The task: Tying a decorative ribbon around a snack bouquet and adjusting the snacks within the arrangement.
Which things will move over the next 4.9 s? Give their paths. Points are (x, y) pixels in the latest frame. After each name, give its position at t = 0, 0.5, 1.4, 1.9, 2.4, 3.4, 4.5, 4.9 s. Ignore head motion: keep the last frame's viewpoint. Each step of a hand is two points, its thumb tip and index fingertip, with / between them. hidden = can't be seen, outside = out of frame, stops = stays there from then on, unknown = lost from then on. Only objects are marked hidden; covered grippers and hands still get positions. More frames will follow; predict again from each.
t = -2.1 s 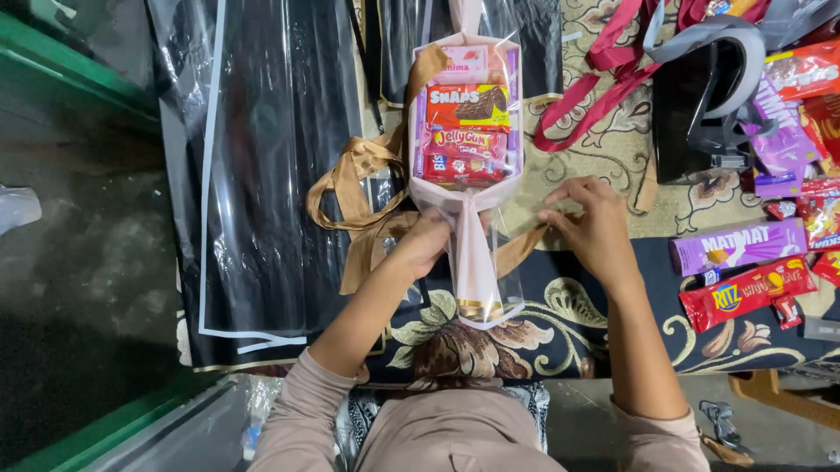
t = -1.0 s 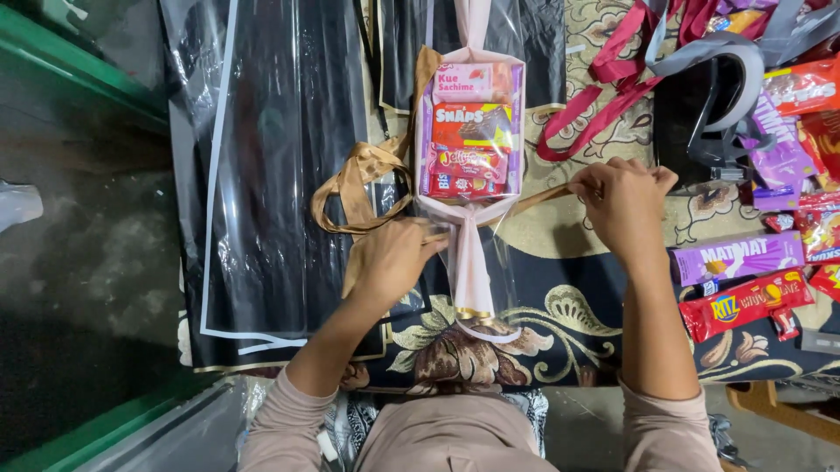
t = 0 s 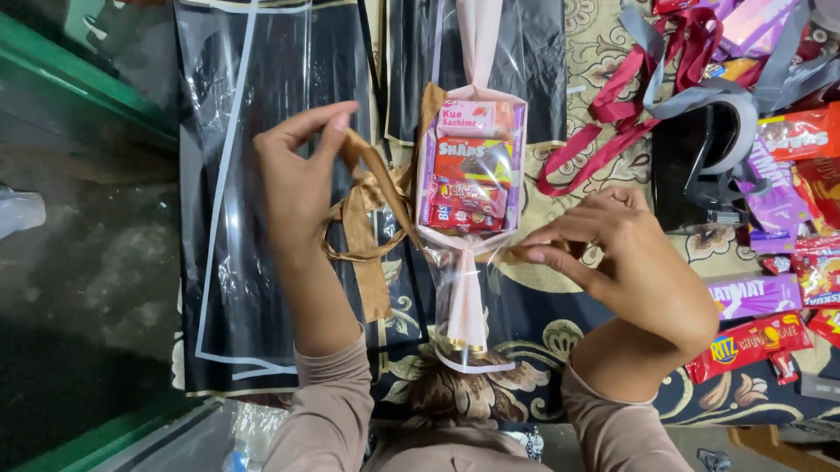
pink wrapped snack bouquet: (471, 177) (471, 177) (475, 181) (479, 191) stops
gold satin ribbon: (470, 257) (469, 262) (508, 263) (508, 263) (459, 269) (471, 265) (471, 286) (465, 284)
left hand: (344, 116)/(353, 102) (276, 165)/(262, 135) (448, 283)/(422, 244) (459, 289)/(468, 274) (445, 273)/(443, 268) (392, 257)/(390, 262) (435, 238)/(443, 236) (410, 246)/(415, 247)
right hand: (532, 264)/(521, 251) (599, 205)/(601, 199) (479, 305)/(491, 254) (452, 308)/(489, 276) (490, 316)/(508, 273) (554, 253)/(556, 263) (545, 264)/(545, 266) (533, 280)/(527, 280)

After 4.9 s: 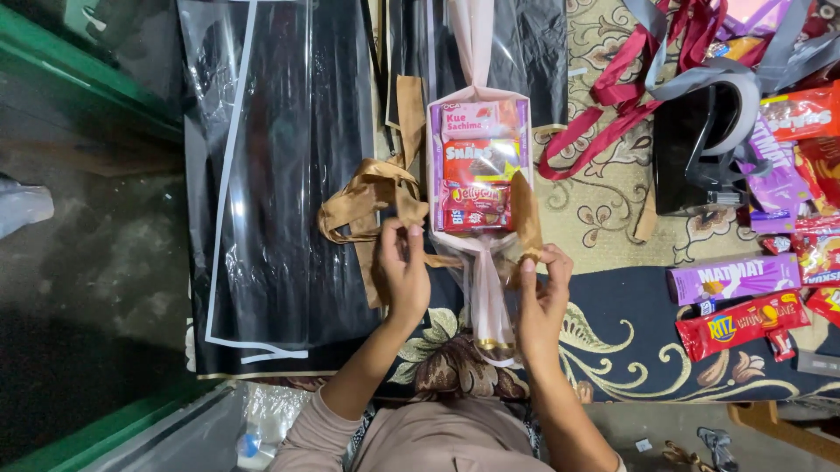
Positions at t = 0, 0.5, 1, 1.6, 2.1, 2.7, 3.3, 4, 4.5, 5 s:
gold satin ribbon: (466, 264) (475, 261) (476, 267) (466, 282) (463, 276) (488, 246) (494, 224) (486, 221) (489, 220) (480, 232)
left hand: (412, 227)/(418, 228) (385, 226)/(392, 219) (415, 232)/(417, 238) (443, 236)/(437, 210) (463, 263)/(464, 242) (481, 255)/(485, 229) (494, 209)/(496, 194) (489, 206)/(489, 202) (491, 219)/(491, 212) (442, 200)/(445, 190)
right hand: (533, 260)/(527, 260) (595, 226)/(590, 232) (538, 244)/(534, 253) (529, 240)/(537, 238) (526, 252)/(535, 239) (507, 235)/(527, 219) (513, 197)/(510, 189) (481, 247)/(512, 233) (514, 227)/(523, 233) (541, 228)/(551, 238)

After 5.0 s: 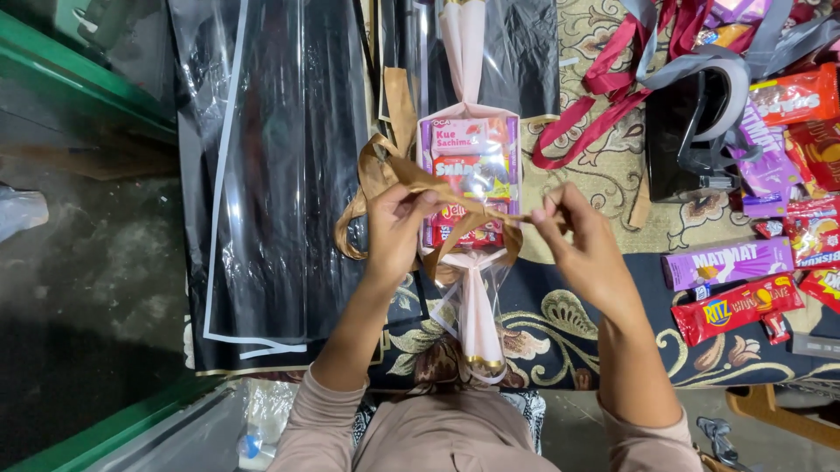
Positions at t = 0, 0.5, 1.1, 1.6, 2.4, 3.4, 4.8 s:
gold satin ribbon: (475, 216) (468, 254) (473, 260) (471, 268) (466, 264) (468, 265) (476, 259)
left hand: (437, 189)/(441, 179) (380, 244)/(376, 249) (451, 259)/(452, 259) (417, 272)/(422, 278) (386, 261)/(396, 259) (355, 252)/(335, 251) (465, 295)/(473, 290)
right hand: (536, 214)/(546, 223) (559, 251)/(563, 260) (505, 262)/(505, 260) (507, 269)/(512, 271) (527, 262)/(524, 270) (610, 248)/(616, 235) (484, 293)/(477, 293)

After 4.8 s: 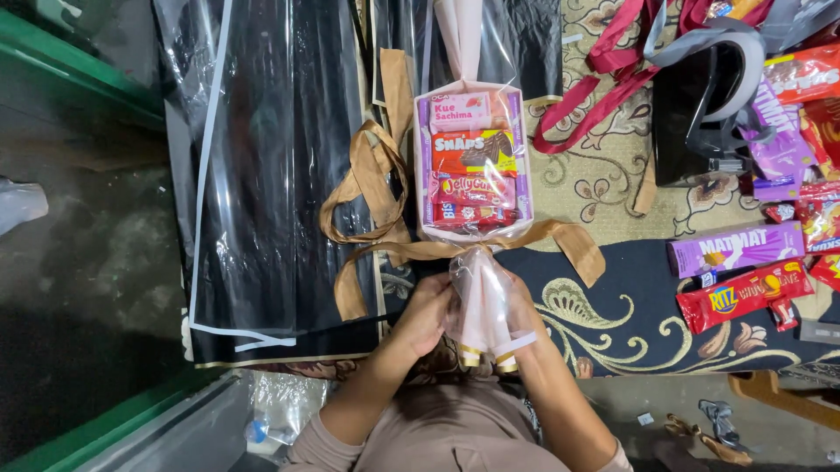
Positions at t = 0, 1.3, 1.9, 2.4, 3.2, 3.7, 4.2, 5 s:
left hand: (462, 284)/(470, 278) (467, 277)/(462, 278) (437, 274)/(434, 286) (445, 268)/(448, 266) (443, 256)/(443, 245) (460, 249)/(476, 238) (464, 245)/(474, 241) (483, 257)/(482, 240)
right hand: (482, 281)/(475, 281) (481, 267)/(466, 267) (515, 260)/(515, 257) (499, 252)/(491, 256) (490, 325)/(488, 282) (467, 338)/(454, 312) (473, 345)/(466, 337) (450, 315)/(486, 332)

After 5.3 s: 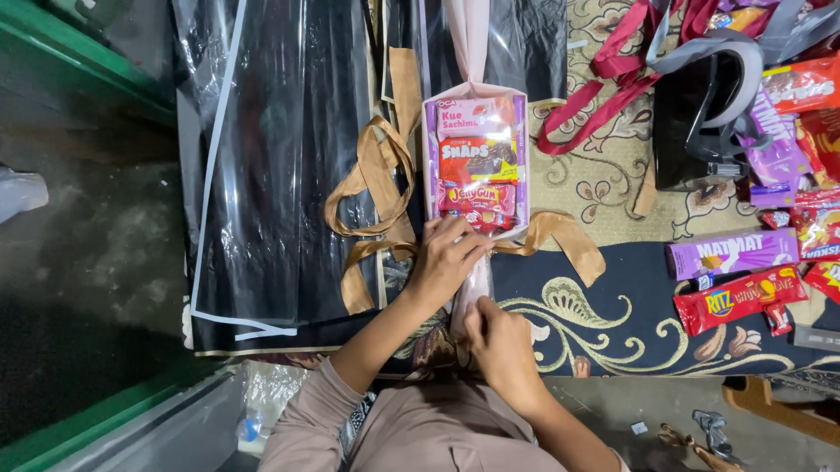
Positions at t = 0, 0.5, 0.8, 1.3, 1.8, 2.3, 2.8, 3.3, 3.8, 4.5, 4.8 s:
gold satin ribbon: (493, 246) (493, 249) (477, 252) stops
left hand: (491, 247)/(487, 240) (489, 251)/(490, 239) (438, 266)/(438, 262) (458, 271)/(468, 268) (474, 276)/(469, 266) (448, 274)/(451, 266) (428, 248)/(424, 261) (402, 245)/(400, 258) (441, 275)/(447, 270) (464, 280)/(468, 262) (464, 287)/(466, 266)
right hand: (471, 308)/(482, 332) (439, 426)/(454, 423) (509, 278)/(517, 287) (482, 279)/(493, 263) (483, 276)/(486, 272) (530, 266)/(528, 258) (515, 258)/(507, 261) (531, 250)/(520, 250) (490, 274)/(485, 270) (478, 275)/(472, 288) (476, 278)/(482, 269)

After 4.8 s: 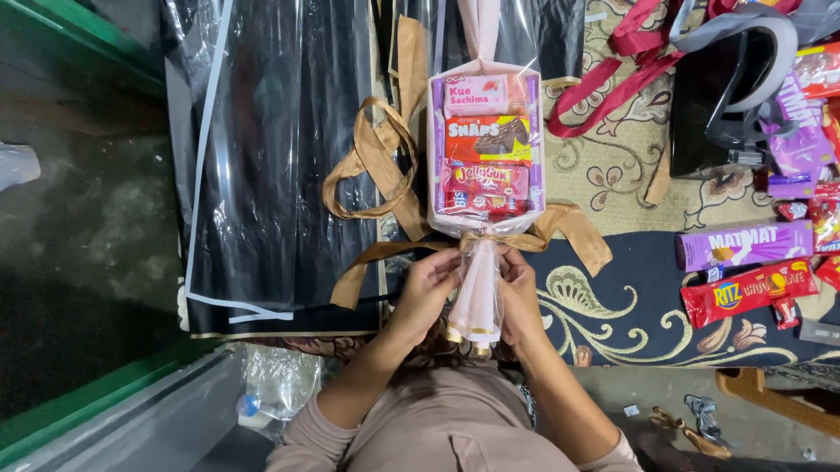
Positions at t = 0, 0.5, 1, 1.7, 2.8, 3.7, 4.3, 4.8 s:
left hand: (466, 270)/(468, 248) (451, 258)/(444, 243) (417, 249)/(417, 245) (369, 247)/(366, 253) (436, 244)/(430, 244) (448, 218)/(455, 240) (362, 231)/(369, 250) (449, 263)/(450, 268)
right hand: (478, 261)/(484, 252) (516, 262)/(531, 240) (517, 251)/(522, 247) (549, 271)/(549, 273) (518, 254)/(521, 257) (519, 232)/(498, 252) (637, 233)/(650, 237) (516, 259)/(522, 258)

